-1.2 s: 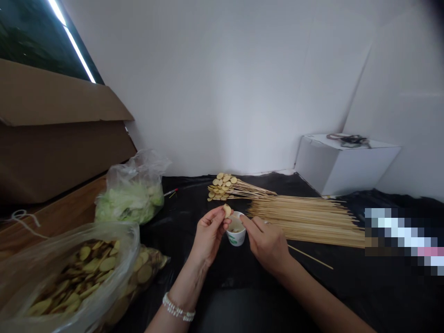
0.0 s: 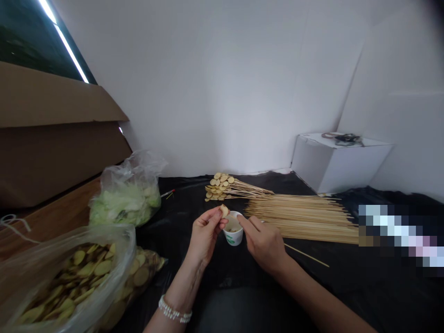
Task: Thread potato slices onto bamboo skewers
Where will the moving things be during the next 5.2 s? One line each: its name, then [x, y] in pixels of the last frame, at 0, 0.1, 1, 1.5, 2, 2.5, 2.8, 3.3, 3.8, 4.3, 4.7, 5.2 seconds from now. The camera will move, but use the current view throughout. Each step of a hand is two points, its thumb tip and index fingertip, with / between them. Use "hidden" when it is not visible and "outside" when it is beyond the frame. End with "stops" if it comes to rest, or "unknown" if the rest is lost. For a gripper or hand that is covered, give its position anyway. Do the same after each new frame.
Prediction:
bamboo skewer: [277, 240] [278, 241] [271, 234] [274, 241] [275, 249] [276, 253] [270, 243] [270, 242] [270, 247] [270, 243] [273, 242] [266, 239]
right hand: [246, 225]/[238, 217] [246, 226]/[238, 217] [243, 223]/[239, 220] [244, 225]/[244, 232] [244, 228]/[243, 236] [243, 228]/[242, 236] [241, 227]/[240, 230] [243, 227]/[241, 232] [243, 227]/[240, 234] [244, 226]/[241, 233] [244, 225]/[244, 234] [241, 225]/[242, 229]

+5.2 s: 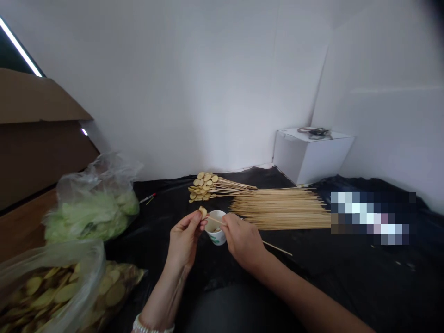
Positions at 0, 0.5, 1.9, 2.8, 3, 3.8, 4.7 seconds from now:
half-moon potato slice: [203, 212] [205, 212] [205, 212] [205, 214] [203, 216] [186, 210] [212, 220]
left hand: [204, 214]/[204, 212] [207, 216]/[206, 213] [206, 216]/[206, 214] [204, 215]/[206, 215] [199, 212]/[205, 214] [188, 211]/[186, 210] [218, 225]/[212, 221]

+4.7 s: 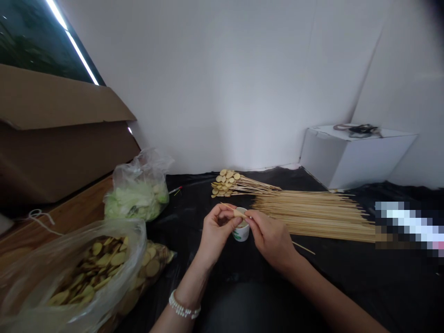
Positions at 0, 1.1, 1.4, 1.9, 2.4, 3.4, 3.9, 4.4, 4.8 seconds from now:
half-moon potato slice: [238, 214] [215, 202] [217, 203] [219, 205] [218, 205] [222, 208] stops
left hand: [243, 220]/[237, 215] [217, 204]/[216, 201] [218, 205]/[217, 202] [219, 205]/[219, 202] [217, 204]/[219, 203] [222, 206]/[223, 206] [223, 207]/[225, 207] [225, 208]/[227, 208] [218, 204]/[221, 203]
right hand: [250, 220]/[244, 218] [251, 222]/[243, 218] [251, 223]/[244, 220] [250, 223]/[245, 223] [252, 224]/[248, 229] [253, 225]/[249, 232] [253, 225]/[249, 232] [253, 223]/[250, 231] [248, 223]/[246, 226]

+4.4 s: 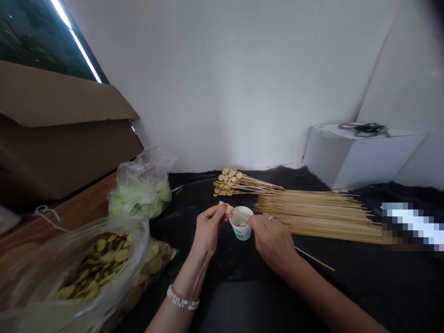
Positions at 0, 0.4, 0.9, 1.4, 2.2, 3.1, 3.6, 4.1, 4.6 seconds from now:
bamboo skewer: [280, 239] [274, 236] [270, 231] [272, 233] [275, 235] [274, 239] [272, 235] [271, 237] [271, 239]
left hand: [227, 206]/[229, 206] [221, 203]/[223, 202] [218, 202]/[220, 201] [220, 203]/[223, 202] [224, 204]/[226, 204] [225, 204]/[227, 203] [222, 204]/[218, 204] [225, 205]/[224, 201] [228, 206]/[227, 202]

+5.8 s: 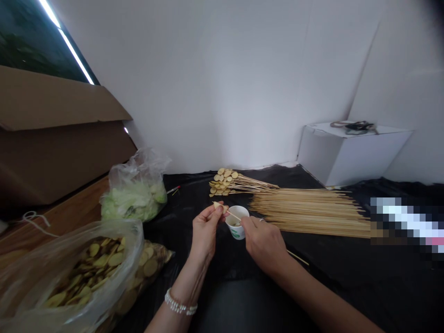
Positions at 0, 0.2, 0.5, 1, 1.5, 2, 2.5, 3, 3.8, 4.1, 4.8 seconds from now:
half-moon potato slice: [219, 205] [219, 206] [218, 206] [217, 207] [210, 206] [209, 205] [213, 206] [208, 206] [241, 199] [241, 202] [235, 206]
bamboo skewer: [264, 235] [263, 234] [261, 236] [258, 239] [254, 241] [253, 240] [251, 238] [248, 239] [266, 225] [263, 230] [261, 232]
left hand: [224, 207]/[223, 203] [224, 207]/[222, 204] [224, 207]/[214, 208] [219, 204]/[219, 201] [211, 202]/[220, 207] [211, 203]/[220, 207] [217, 204]/[225, 209] [217, 205]/[224, 210] [217, 207]/[226, 206] [229, 216]/[234, 213] [234, 228]/[242, 218]
right hand: [248, 225]/[245, 230] [247, 225]/[245, 231] [244, 225]/[243, 231] [241, 227]/[240, 232] [240, 232]/[238, 238] [240, 232]/[238, 238] [237, 228]/[234, 227] [238, 231]/[234, 235] [249, 210]/[247, 215] [245, 216]/[241, 215] [246, 219]/[239, 214]

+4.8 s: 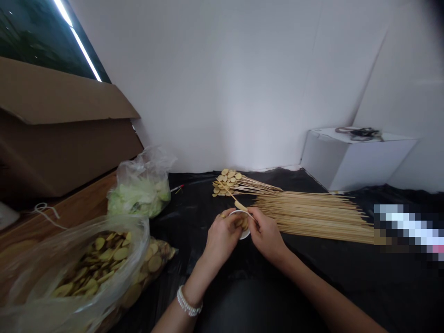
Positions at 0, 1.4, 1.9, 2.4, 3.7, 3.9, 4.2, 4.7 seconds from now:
half-moon potato slice: [240, 205] [247, 201] [246, 202] [245, 201] [235, 216] stops
bamboo skewer: [265, 232] [267, 232] [269, 231] [268, 230] [250, 224] stops
round potato slice: hidden [237, 212] [222, 202] [216, 202] [201, 200] stops
left hand: [238, 228]/[246, 218] [238, 215]/[238, 211] [224, 206]/[221, 205] [218, 205]/[217, 204] [201, 201]/[203, 199] stops
right hand: [250, 219]/[243, 214] [251, 215]/[248, 211] [250, 214]/[249, 209] [252, 214]/[249, 208] [246, 224]/[240, 223] stops

